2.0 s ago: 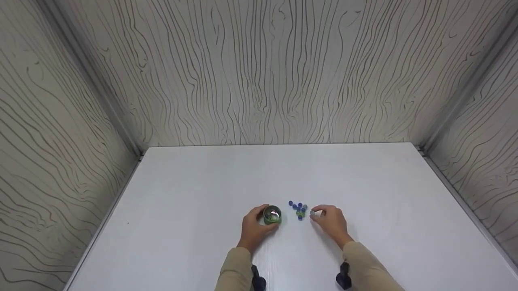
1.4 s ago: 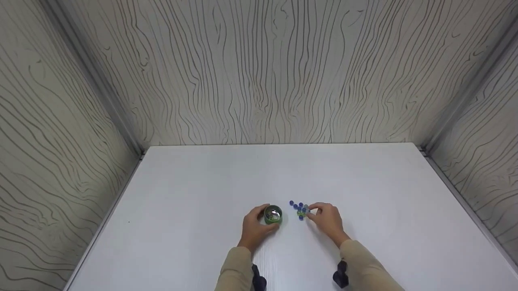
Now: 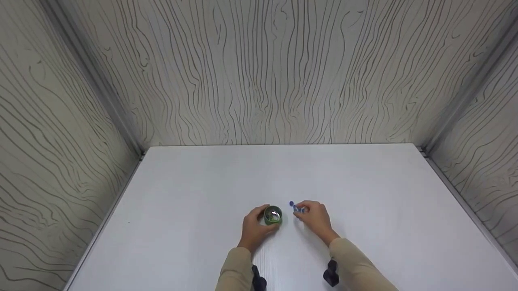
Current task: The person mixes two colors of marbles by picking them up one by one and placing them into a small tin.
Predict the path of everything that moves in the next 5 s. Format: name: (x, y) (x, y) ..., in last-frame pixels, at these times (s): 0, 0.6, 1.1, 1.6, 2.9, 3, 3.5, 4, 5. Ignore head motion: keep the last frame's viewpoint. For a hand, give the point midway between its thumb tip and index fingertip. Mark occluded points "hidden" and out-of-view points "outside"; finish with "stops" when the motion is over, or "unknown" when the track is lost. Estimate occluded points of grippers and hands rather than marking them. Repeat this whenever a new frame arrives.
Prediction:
pale blue glass marble: (295, 209) (292, 209) (288, 210) (285, 210) (281, 211) (281, 211) (279, 212) (280, 213) hidden
right hand: (301, 217) (297, 217) (293, 218) (290, 218) (285, 219) (285, 220) (284, 220) (284, 220) (291, 217)

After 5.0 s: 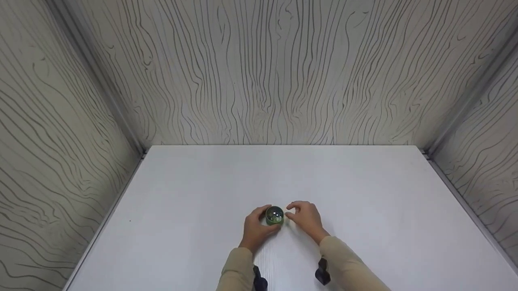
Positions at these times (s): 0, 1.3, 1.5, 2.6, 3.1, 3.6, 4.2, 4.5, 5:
right hand: (292, 218) (300, 210) (300, 209) (299, 210) stops

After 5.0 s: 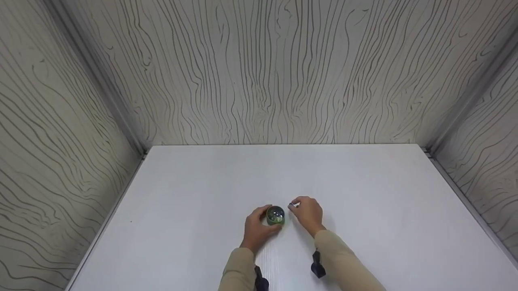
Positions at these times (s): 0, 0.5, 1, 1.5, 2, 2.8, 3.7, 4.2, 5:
dark blue glass marble: (291, 205) (293, 206) (293, 206) (291, 207) (288, 208) (285, 210) (282, 211) (281, 212) hidden
right hand: (297, 213) (299, 213) (300, 214) (297, 215) (295, 216) (290, 218) (288, 219) (288, 220) (295, 219)

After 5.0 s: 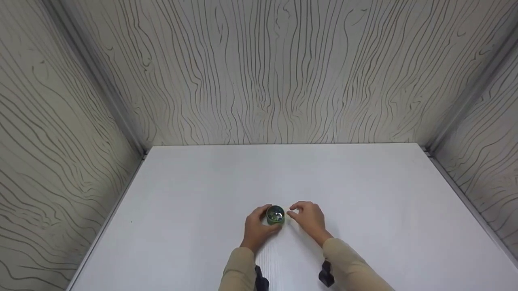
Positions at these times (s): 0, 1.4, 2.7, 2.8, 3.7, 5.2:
right hand: (295, 218) (308, 222) (308, 226) stops

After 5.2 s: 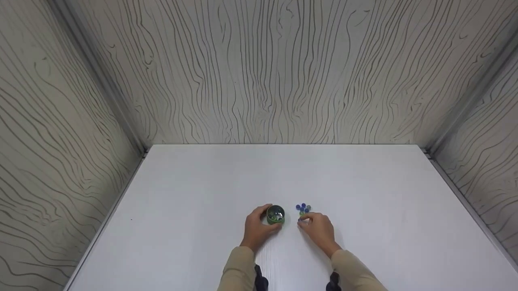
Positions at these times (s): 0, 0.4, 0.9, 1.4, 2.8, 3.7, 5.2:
dark blue glass marble: (299, 221) (296, 219) (292, 217) (290, 215) (283, 213) hidden hidden
right hand: (305, 228) (301, 226) (297, 223) (295, 222) (288, 220) (288, 221) (299, 222)

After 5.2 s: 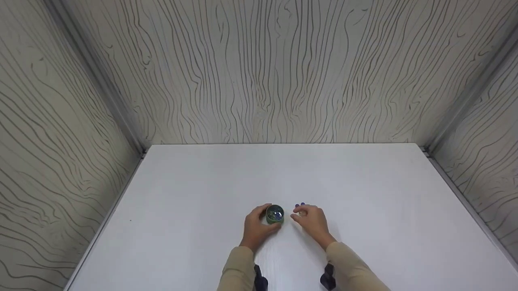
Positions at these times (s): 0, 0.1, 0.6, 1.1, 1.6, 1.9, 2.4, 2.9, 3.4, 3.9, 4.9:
right hand: (299, 221) (300, 221) (309, 218) (316, 216) stops

